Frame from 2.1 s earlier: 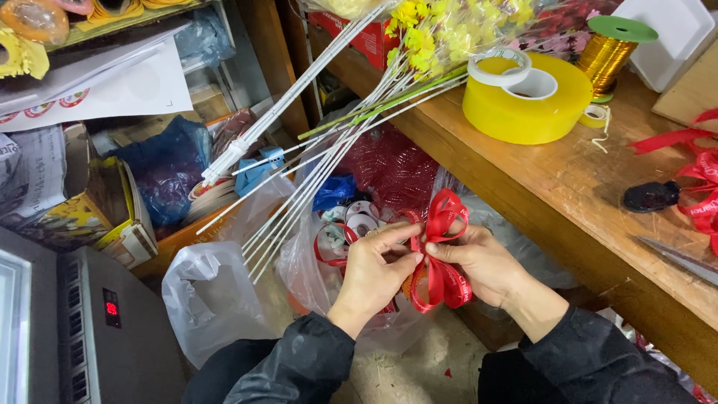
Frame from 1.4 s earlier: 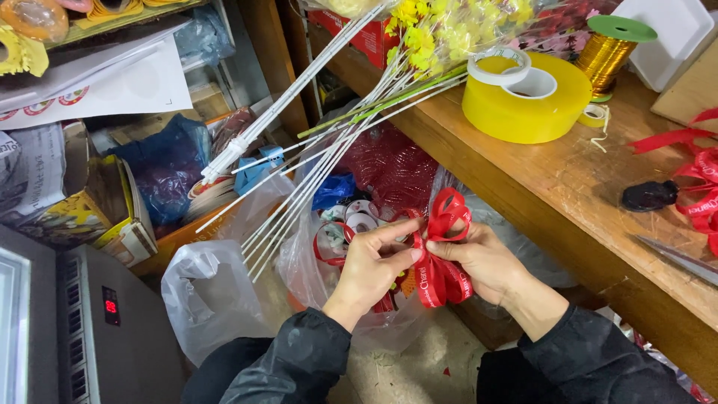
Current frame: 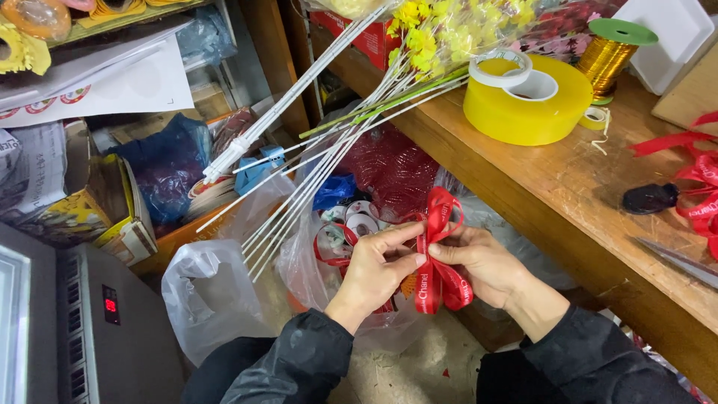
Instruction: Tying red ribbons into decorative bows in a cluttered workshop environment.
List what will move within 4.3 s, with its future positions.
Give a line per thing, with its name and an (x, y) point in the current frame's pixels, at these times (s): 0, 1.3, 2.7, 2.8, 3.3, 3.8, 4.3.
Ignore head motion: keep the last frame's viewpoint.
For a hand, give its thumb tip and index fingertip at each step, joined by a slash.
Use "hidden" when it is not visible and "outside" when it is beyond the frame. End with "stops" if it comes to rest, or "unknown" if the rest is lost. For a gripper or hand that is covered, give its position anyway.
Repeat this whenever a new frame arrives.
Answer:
red printed ribbon bow: (441, 249) (456, 252) (517, 242) (518, 241) (514, 244) (517, 245) (522, 245)
left hand: (425, 259)/(424, 223) (411, 245)/(407, 205) (399, 235)/(394, 229) (394, 239)/(397, 232) (432, 288)/(447, 261) (414, 262)/(432, 248) (410, 249)/(411, 220)
right hand: (423, 249)/(422, 236) (443, 251)/(436, 233) (498, 247)/(496, 240) (498, 246)/(495, 239) (493, 247)/(490, 239) (493, 248)/(488, 237) (492, 247)/(484, 226)

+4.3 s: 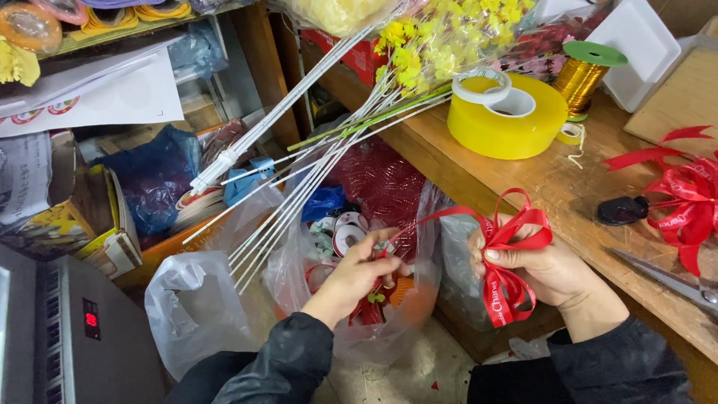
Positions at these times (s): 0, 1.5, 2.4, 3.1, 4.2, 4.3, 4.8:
red printed ribbon bow: (505, 255) (479, 247) (454, 253) (451, 256) (445, 255) stops
left hand: (398, 260)/(399, 231) (384, 249)/(376, 229) (414, 265)/(419, 236) (424, 265)/(425, 241) (426, 274)/(425, 238) stops
right hand: (477, 257)/(469, 237) (456, 249)/(455, 226) (437, 258)/(437, 238) (430, 260)/(428, 240) (429, 261)/(428, 241) (429, 259)/(428, 240) (424, 259)/(421, 239)

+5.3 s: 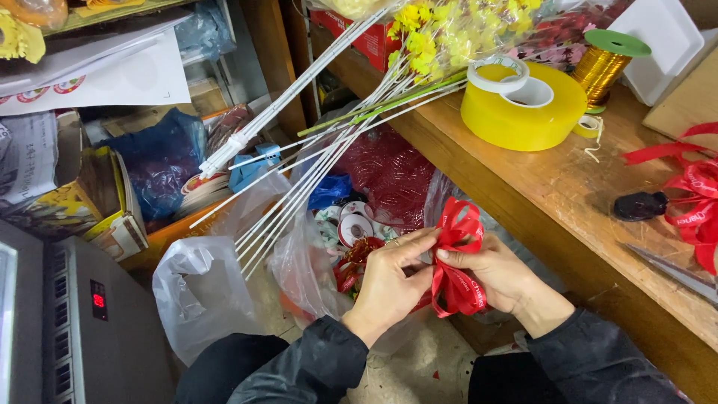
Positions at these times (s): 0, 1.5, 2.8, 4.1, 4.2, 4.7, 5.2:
red printed ribbon bow: (455, 256) (514, 221) (434, 322) (452, 258) stops
left hand: (439, 266)/(439, 232) (413, 236)/(417, 243) (398, 260)/(409, 313) (414, 261)/(412, 247) (415, 261)/(413, 242) (419, 259)/(419, 240) (425, 267)/(425, 241)
right hand: (435, 256)/(433, 237) (503, 216)/(509, 207) (408, 352)/(408, 348) (435, 256)/(437, 232) (433, 258)/(435, 232) (430, 264)/(435, 238) (428, 263)/(431, 238)

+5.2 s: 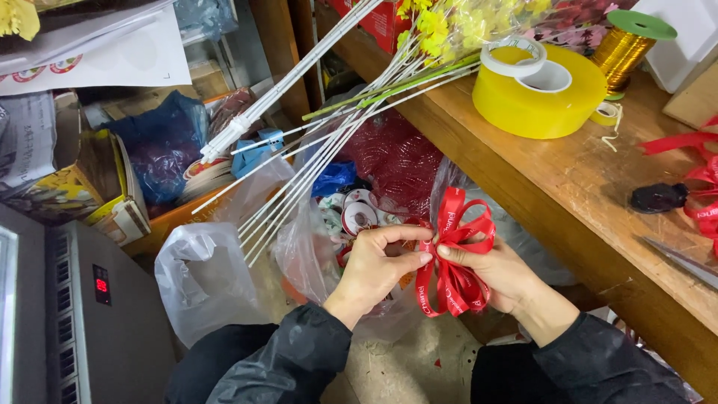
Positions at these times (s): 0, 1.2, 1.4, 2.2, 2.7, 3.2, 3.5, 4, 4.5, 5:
red printed ribbon bow: (455, 252) (453, 252) (453, 251) (452, 253) (452, 252) (458, 253) (458, 253) (473, 267) (530, 235) (506, 240)
left hand: (432, 257)/(432, 230) (421, 254)/(427, 231) (423, 255)/(428, 229) (427, 257)/(433, 231) (428, 258)/(433, 227) (433, 262)/(439, 228) (436, 263)/(441, 227) (419, 247)/(419, 210) (415, 247)/(420, 222) (434, 253)/(439, 231)
right hand: (434, 253)/(438, 227) (432, 250)/(434, 230) (434, 250)/(437, 231) (431, 252)/(435, 232) (431, 250)/(435, 232) (436, 251)/(436, 238) (437, 252)/(437, 237) (453, 270)/(450, 249) (505, 239)/(505, 234) (473, 236)/(471, 220)

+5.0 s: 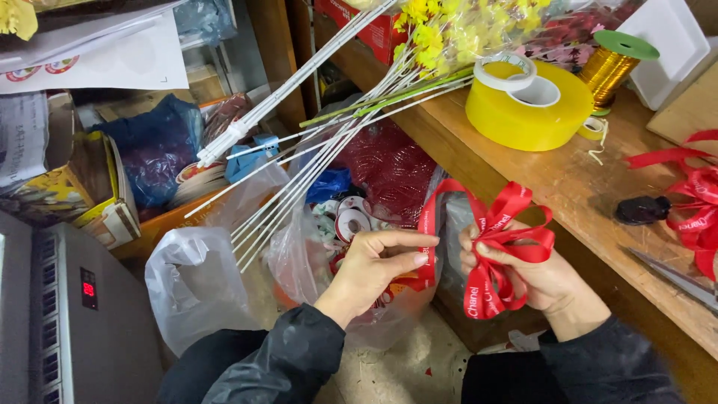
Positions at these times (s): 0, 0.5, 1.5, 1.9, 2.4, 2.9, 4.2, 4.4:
red printed ribbon bow: (498, 248) (460, 255) (479, 246) (478, 248) (463, 252) (458, 254) (455, 260) (457, 261)
left hand: (429, 260)/(433, 238) (432, 263)/(431, 225) (378, 235)/(377, 220) (389, 236)/(386, 221) (425, 259)/(428, 223) (431, 263)/(432, 226) (433, 270)/(440, 232) (435, 269)/(439, 225)
right hand: (466, 244)/(464, 228) (442, 251)/(438, 231) (454, 242)/(451, 220) (453, 246)/(449, 222) (445, 251)/(442, 231) (440, 253)/(437, 229) (432, 262)/(431, 246) (436, 258)/(437, 245)

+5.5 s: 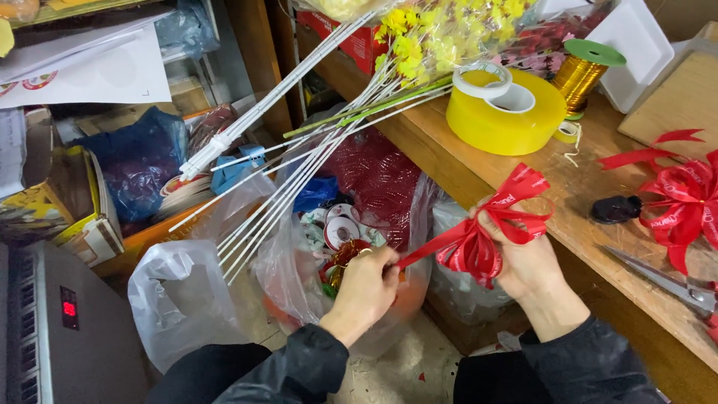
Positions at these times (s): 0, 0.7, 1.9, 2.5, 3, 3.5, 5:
red printed ribbon bow: (491, 224) (636, 192) (434, 368) (418, 298) (447, 261) (442, 263) (431, 275)
left hand: (394, 269)/(397, 269) (382, 290)/(383, 291) (395, 283)/(390, 314) (416, 250)/(420, 245) (387, 240)/(371, 234) (397, 259)/(395, 237) (408, 280)/(410, 246)
right hand: (483, 216)/(484, 209) (614, 181)/(636, 177) outside (394, 312)/(392, 298) (419, 259)/(424, 240) (417, 256)/(421, 242) (407, 268)/(409, 245)

